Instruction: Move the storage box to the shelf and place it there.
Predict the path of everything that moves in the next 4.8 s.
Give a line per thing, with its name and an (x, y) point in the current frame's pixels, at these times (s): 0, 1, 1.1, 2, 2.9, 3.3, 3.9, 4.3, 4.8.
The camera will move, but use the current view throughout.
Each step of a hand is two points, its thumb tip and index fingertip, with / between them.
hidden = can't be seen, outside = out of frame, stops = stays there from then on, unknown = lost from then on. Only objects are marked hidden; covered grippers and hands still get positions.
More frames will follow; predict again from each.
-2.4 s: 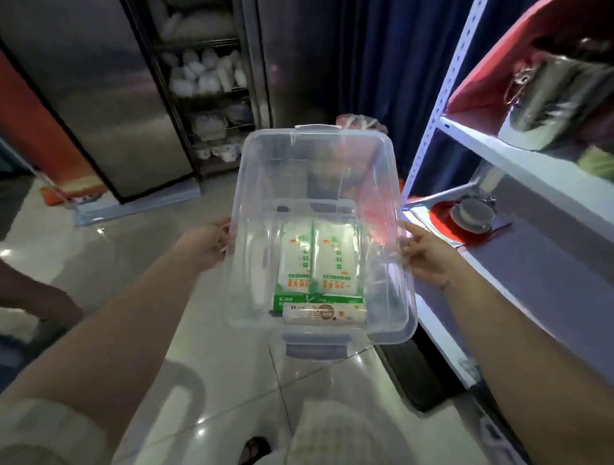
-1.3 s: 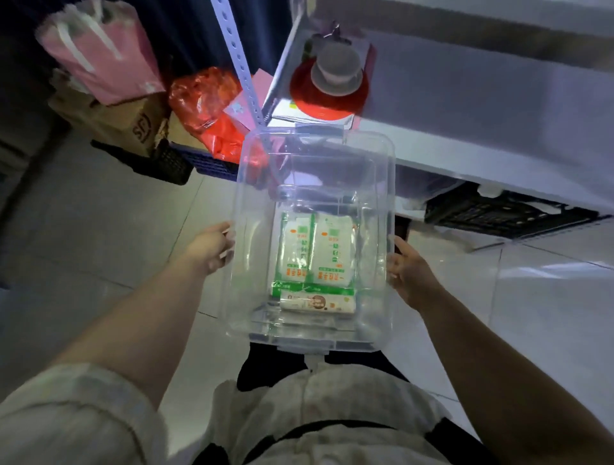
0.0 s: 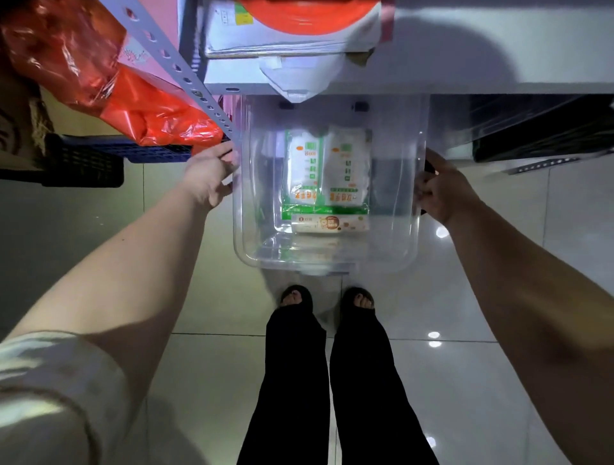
clear plastic storage box with packets: (328, 177) (326, 158) (329, 148) (340, 139) (328, 159) (412, 200) stops
left hand: (233, 173)/(243, 147) (240, 215)/(238, 212) (238, 199)/(237, 193) (299, 195)/(298, 168) (293, 233)/(303, 212) (363, 222)/(374, 196) (541, 194)/(543, 166) (535, 182)/(525, 150) (484, 164)/(467, 142)
right hand: (422, 188)/(413, 153) (398, 228)/(397, 210) (399, 206)/(398, 188) (392, 214)/(395, 187) (371, 242)/(361, 219) (433, 245)/(429, 224) (599, 251)/(588, 222) outside/(595, 175) (561, 150)/(527, 133)

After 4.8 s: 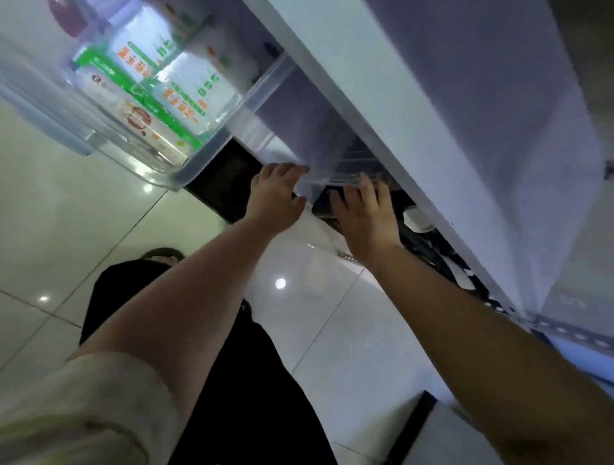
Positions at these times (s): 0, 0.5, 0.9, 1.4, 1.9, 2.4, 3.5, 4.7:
clear plastic lid: (345, 163) (350, 143) (347, 153) (340, 174) (308, 188) (290, 215) (267, 296) (249, 462)
left hand: (303, 197)/(304, 167) (340, 190)/(336, 175) (329, 209)/(325, 195) (291, 241)/(301, 234) (252, 274)/(257, 269) (172, 322)/(197, 309) (223, 423)/(255, 416) outside
right hand: (359, 226)/(347, 193) (348, 190)/(366, 186) (342, 209)/(360, 202) (361, 261)/(345, 238) (344, 293)/(322, 280) (298, 366)/(278, 343) (293, 457)/(279, 426) outside/(337, 426)

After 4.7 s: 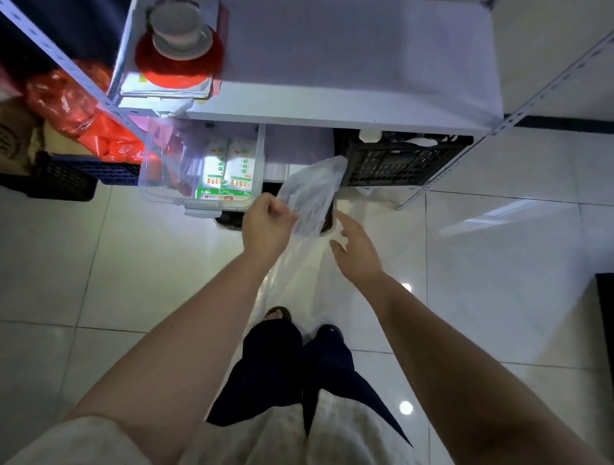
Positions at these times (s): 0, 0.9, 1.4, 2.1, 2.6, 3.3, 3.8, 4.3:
clear plastic lid: (299, 221) (274, 226) (202, 212) (141, 227) (189, 177) (203, 154) (206, 159) (208, 151)
left hand: (296, 215)/(283, 215) (194, 291)/(178, 277) (119, 268)/(121, 252) (41, 287)/(71, 265) (123, 216)/(124, 204) (146, 162)/(148, 160) (142, 182)/(147, 185) (148, 176)/(148, 179)
right hand: (334, 240)/(335, 210) (336, 275)/(341, 246) (275, 246)/(288, 223) (209, 295)/(222, 269) (245, 226)/(254, 208) (250, 176)/(259, 167) (252, 201)/(257, 199) (247, 191)/(247, 189)

